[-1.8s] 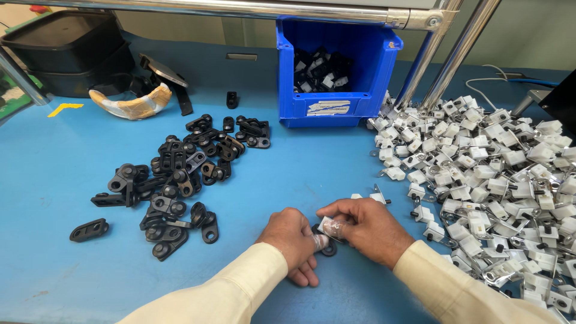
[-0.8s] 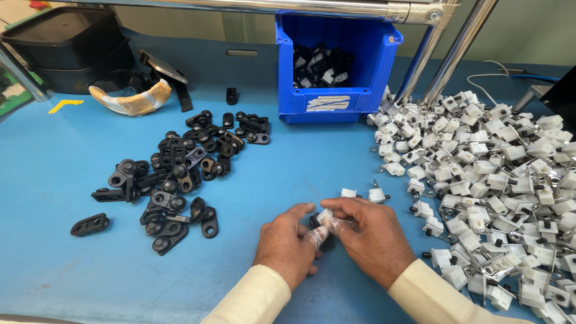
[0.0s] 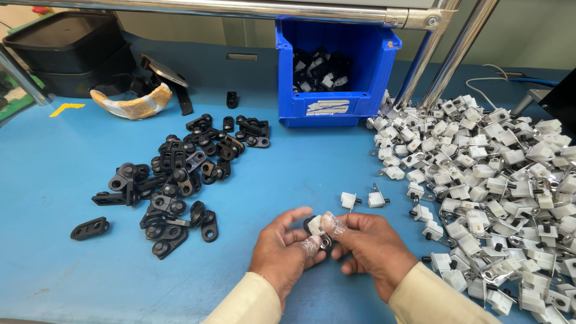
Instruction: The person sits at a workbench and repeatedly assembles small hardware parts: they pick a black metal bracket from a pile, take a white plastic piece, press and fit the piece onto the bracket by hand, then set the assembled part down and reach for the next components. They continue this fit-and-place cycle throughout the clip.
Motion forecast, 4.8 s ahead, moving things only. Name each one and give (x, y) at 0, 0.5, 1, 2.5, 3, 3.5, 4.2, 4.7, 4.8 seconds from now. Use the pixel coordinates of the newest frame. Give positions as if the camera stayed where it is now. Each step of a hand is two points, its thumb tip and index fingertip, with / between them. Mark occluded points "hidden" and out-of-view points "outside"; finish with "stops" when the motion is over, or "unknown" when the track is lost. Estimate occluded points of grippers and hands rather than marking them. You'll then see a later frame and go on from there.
black oval bracket: (317, 233) (327, 244) (320, 232) (307, 224) (330, 227) (327, 218) (322, 211) (331, 230) (334, 231)
white plastic piece with metal tab: (317, 228) (324, 238) (319, 231) (312, 222) (331, 232) (332, 225) (323, 217) (336, 237) (336, 236)
left hand: (316, 238)/(308, 213) (328, 251)/(328, 227) (323, 239)/(318, 223) (321, 228)/(307, 220) (340, 238)/(331, 226) (337, 222)/(332, 220) (328, 216)/(327, 221) (343, 239)/(336, 237) (343, 241)/(336, 241)
right hand: (328, 224)/(325, 235) (331, 234)/(336, 240) (340, 242)/(334, 238) (330, 223)/(325, 230) (341, 207)/(333, 214) (337, 212)/(334, 213) (340, 211)/(332, 215) (341, 216)/(338, 223) (344, 212)/(339, 222)

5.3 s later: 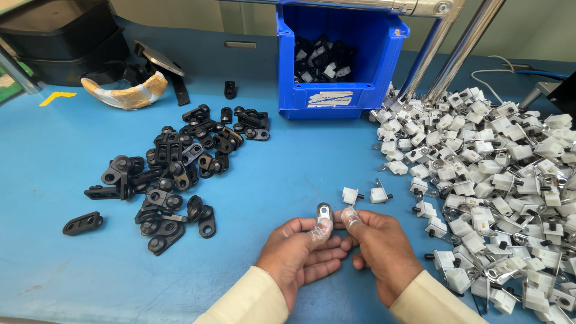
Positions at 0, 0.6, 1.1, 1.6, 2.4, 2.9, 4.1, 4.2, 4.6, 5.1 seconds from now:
black oval bracket: (324, 216) (333, 219) (339, 237) hidden hidden hidden hidden hidden hidden hidden
white plastic piece with metal tab: (324, 221) (332, 226) (336, 236) hidden hidden hidden hidden hidden hidden hidden
black oval bracket: (194, 208) (194, 208) (194, 208) (223, 215) (261, 224) (279, 223) (315, 227) (315, 231) (312, 231) (316, 234)
white plastic piece with metal tab: (350, 195) (350, 195) (350, 195) (350, 195) (345, 208) (335, 214) (326, 212) (318, 215) (310, 221) (310, 224)
left hand: (326, 222)/(328, 228) (336, 224)/(334, 225) (327, 250)/(328, 239) (220, 209)/(206, 187) (256, 215)/(268, 208) (278, 219)/(275, 215) (305, 219)/(297, 219) (306, 222)/(298, 221) (297, 229)/(297, 235) (301, 217)/(301, 228)
right hand: (346, 214)/(331, 223) (359, 230)/(353, 200) (351, 228)/(341, 224) (369, 155)/(366, 150) (355, 200)/(351, 190) (335, 225)/(337, 198) (328, 216)/(329, 199) (320, 219)/(321, 203) (317, 228)/(316, 209) (316, 228)/(313, 211)

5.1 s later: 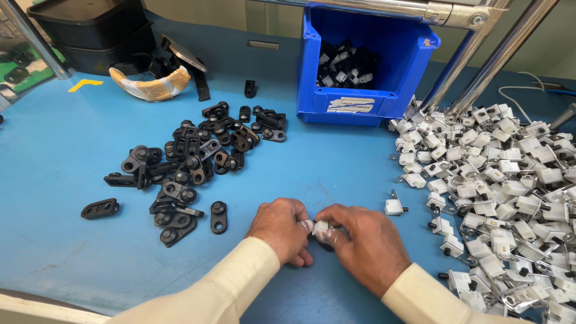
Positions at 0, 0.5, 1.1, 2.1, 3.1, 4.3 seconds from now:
black oval bracket: (324, 240) (324, 235) (314, 230) (317, 234) (320, 239) (308, 226)
white plastic piece with metal tab: (321, 229) (321, 220) (318, 217) (322, 225) (317, 235) (309, 228)
left hand: (310, 221)/(309, 233) (330, 234)/(303, 245) (307, 223)/(309, 236) (317, 245)/(314, 216) (320, 248)/(316, 224) (318, 232)/(309, 222)
right hand: (324, 233)/(322, 216) (327, 223)/(318, 213) (328, 222)/(317, 206) (324, 226)/(318, 212) (327, 230)/(327, 234) (328, 226)/(322, 232)

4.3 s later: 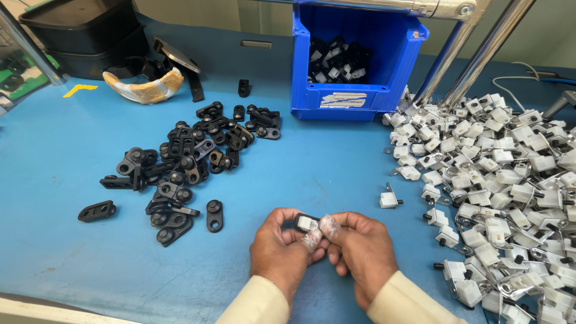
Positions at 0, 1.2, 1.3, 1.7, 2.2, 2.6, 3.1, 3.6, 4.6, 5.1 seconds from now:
black oval bracket: (306, 223) (317, 211) (316, 213) (319, 226) (316, 222) (314, 220) (328, 232) (355, 63) hidden hidden
white plastic piece with metal tab: (307, 224) (316, 215) (315, 217) (322, 231) (316, 226) (311, 223) (326, 233) (347, 64) hidden hidden
black oval bracket: (214, 216) (214, 216) (214, 216) (214, 216) (214, 216) (214, 216) (214, 216) (214, 216) (278, 229) (279, 229)
white plastic piece with metal tab: (388, 200) (388, 200) (388, 200) (388, 200) (388, 200) (388, 200) (388, 200) (388, 200) (396, 221) (397, 222)
left hand: (316, 228)/(308, 219) (314, 215)/(315, 221) (312, 216)/(317, 225) (325, 230)/(320, 235) (316, 222)/(314, 235) (311, 218)/(310, 231) (321, 237)/(322, 240) (247, 212)/(223, 193) (268, 227)/(276, 212) (266, 226)/(272, 213)
right hand: (327, 222)/(321, 228) (332, 213)/(322, 217) (334, 208)/(322, 220) (330, 211)/(326, 219) (325, 212)/(325, 224) (329, 230)/(322, 214) (345, 242)/(336, 221) (404, 103)/(398, 96) (408, 219)/(410, 205) (400, 233)/(372, 215)

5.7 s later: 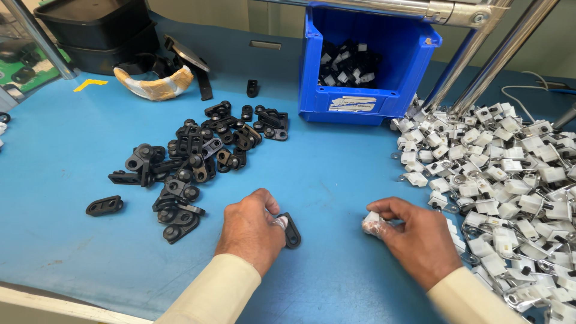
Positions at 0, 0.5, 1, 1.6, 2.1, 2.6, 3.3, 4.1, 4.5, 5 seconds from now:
black oval bracket: (289, 230) (325, 237) (332, 242) (327, 235) (335, 240) (330, 241) (329, 220) (323, 225) (328, 236) (327, 235)
white plastic piece with metal tab: (373, 223) (364, 224) (342, 228) (332, 231) (332, 225) (329, 221) (335, 213) (329, 223) (324, 231) (324, 233)
left hand: (283, 224)/(275, 217) (310, 229)/(307, 225) (315, 238)/(307, 241) (309, 229)/(315, 239) (332, 231)/(313, 241) (329, 235)/(315, 248) (325, 231)/(316, 225) (335, 237)/(322, 211) (328, 247)/(325, 216) (327, 246)/(321, 220)
right hand: (368, 225)/(374, 211) (362, 228)/(365, 213) (341, 236)/(342, 214) (340, 242)/(334, 222) (339, 229)/(332, 214) (331, 227)/(323, 213) (340, 220)/(329, 198) (336, 215)/(326, 217) (331, 225)/(333, 236) (341, 231)/(334, 232)

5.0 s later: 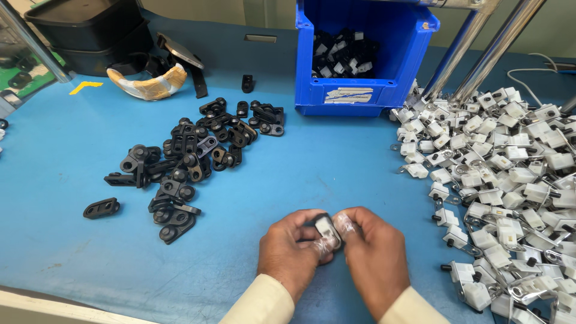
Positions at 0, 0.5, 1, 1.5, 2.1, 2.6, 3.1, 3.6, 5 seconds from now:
black oval bracket: (327, 230) (324, 229) (319, 223) (317, 221) (335, 219) (336, 221) (336, 221) (332, 217) (327, 213)
white plastic piece with metal tab: (325, 228) (323, 226) (319, 223) (316, 220) (329, 224) (337, 228) (337, 227) (333, 221) (325, 219)
left hand: (329, 241)/(322, 214) (334, 233)/(325, 217) (331, 229)/(320, 217) (328, 225)/(316, 217) (334, 224)/(333, 221) (340, 225)/(334, 226) (339, 222)/(336, 227) (336, 219)/(332, 225) (325, 214)/(324, 221)
right hand: (343, 225)/(337, 226) (338, 229)/(332, 232) (337, 226)/(331, 233) (340, 218)/(332, 230) (347, 201)/(336, 215) (351, 203)/(345, 216) (350, 203)/(346, 215) (347, 209)/(342, 217) (351, 267)/(334, 233)

